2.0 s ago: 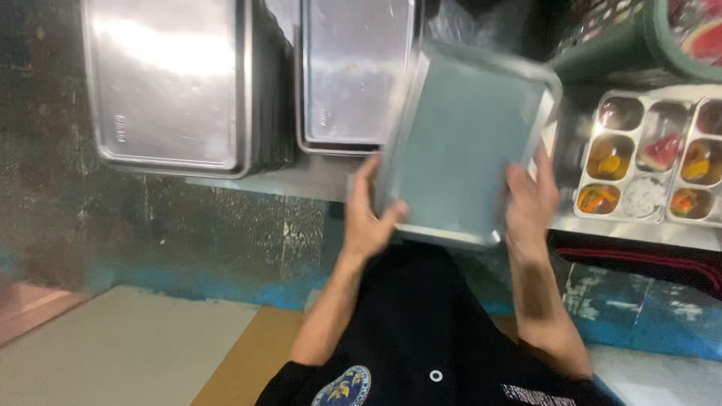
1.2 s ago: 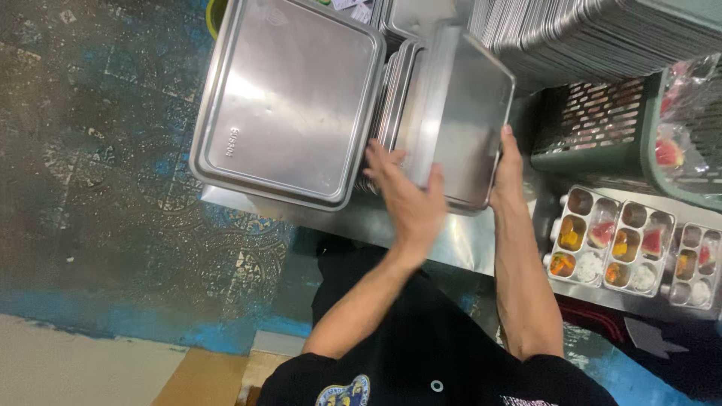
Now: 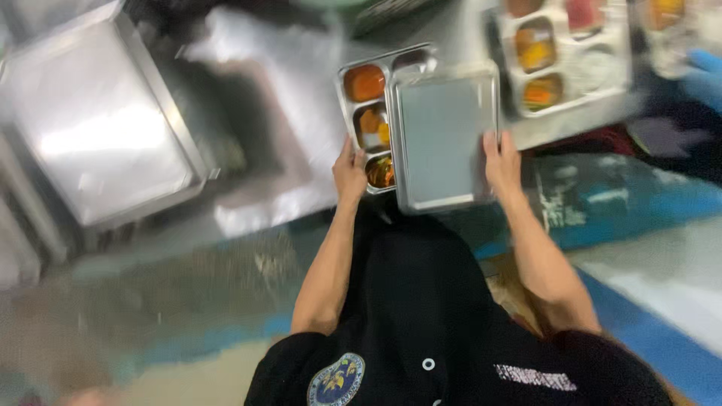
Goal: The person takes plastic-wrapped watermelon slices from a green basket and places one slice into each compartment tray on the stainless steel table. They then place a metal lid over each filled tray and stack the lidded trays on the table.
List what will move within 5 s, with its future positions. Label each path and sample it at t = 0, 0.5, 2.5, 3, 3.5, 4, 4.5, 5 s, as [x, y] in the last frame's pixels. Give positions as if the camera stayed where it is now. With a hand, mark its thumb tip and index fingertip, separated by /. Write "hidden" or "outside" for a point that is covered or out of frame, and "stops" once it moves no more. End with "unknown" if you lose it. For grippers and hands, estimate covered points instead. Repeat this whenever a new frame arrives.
steel tray lids: [444, 140] [362, 162] [359, 184] [351, 182] [376, 218] [380, 237] [421, 241] [531, 246]
steel compartment meal tray: [386, 120] [357, 171] [213, 128] hidden hidden hidden hidden hidden
steel tray lid: hidden hidden outside [104, 39] [113, 101] [116, 89] [72, 104] [99, 122]
left hand: [362, 145]/[350, 126] [327, 195]/[313, 194] outside outside [87, 34]/outside [75, 18]/outside [167, 106]/[72, 40] [436, 113]/[427, 117]
right hand: [483, 134]/[487, 135] [391, 164]/[401, 134] [357, 212]/[338, 216] [335, 175]/[322, 183] [378, 196]/[363, 209] [383, 210]/[361, 217] [430, 213]/[407, 213] [538, 250]/[502, 233]

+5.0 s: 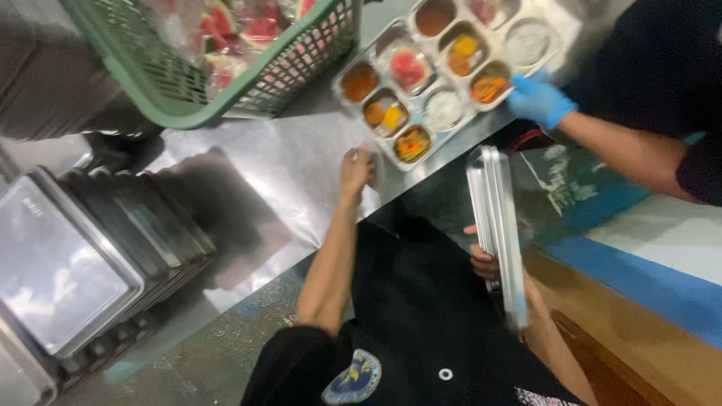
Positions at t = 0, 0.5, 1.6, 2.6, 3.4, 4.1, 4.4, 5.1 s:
steel tray lids: [498, 235] [355, 167] [286, 185] hidden hidden hidden hidden hidden
steel compartment meal tray: [402, 96] [292, 178] [278, 187] hidden hidden hidden hidden hidden
steel compartment meal tray: [487, 39] [487, 39] [487, 39] [412, 75] [387, 149] [295, 168] hidden hidden
steel tray lid: hidden hidden hidden [481, 147] [366, 145] [268, 171] [243, 189] [243, 189]
steel tray lids: hidden hidden hidden hidden hidden hidden outside [324, 99]
left hand: [369, 142]/[368, 147] [288, 208]/[275, 200] [276, 223]/[266, 223] [390, 109]/[369, 91] [356, 191]/[331, 187] [275, 220]/[270, 225] [251, 248]/[243, 234] [10, 253]/outside
right hand: [504, 237]/[466, 231] [376, 155]/[395, 149] [307, 146]/[314, 148] [514, 146]/[503, 146] [406, 144]/[398, 113] [31, 46]/outside outside unknown

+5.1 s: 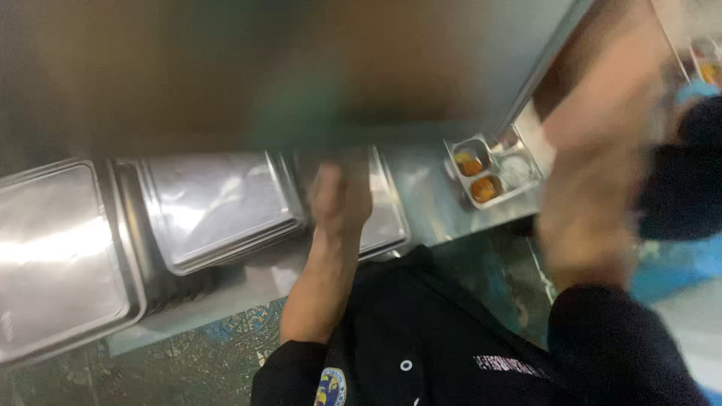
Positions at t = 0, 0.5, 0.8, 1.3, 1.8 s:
steel compartment meal tray: [494, 167] [494, 167] [462, 163] [446, 199] [391, 202]
steel tray lids: [453, 155] [518, 246] [532, 190] [447, 194] [391, 195]
left hand: [366, 170]/[332, 107] [472, 180]/[459, 175] [453, 186]/[442, 177] [426, 220]/[416, 213] [364, 243]/[338, 245]

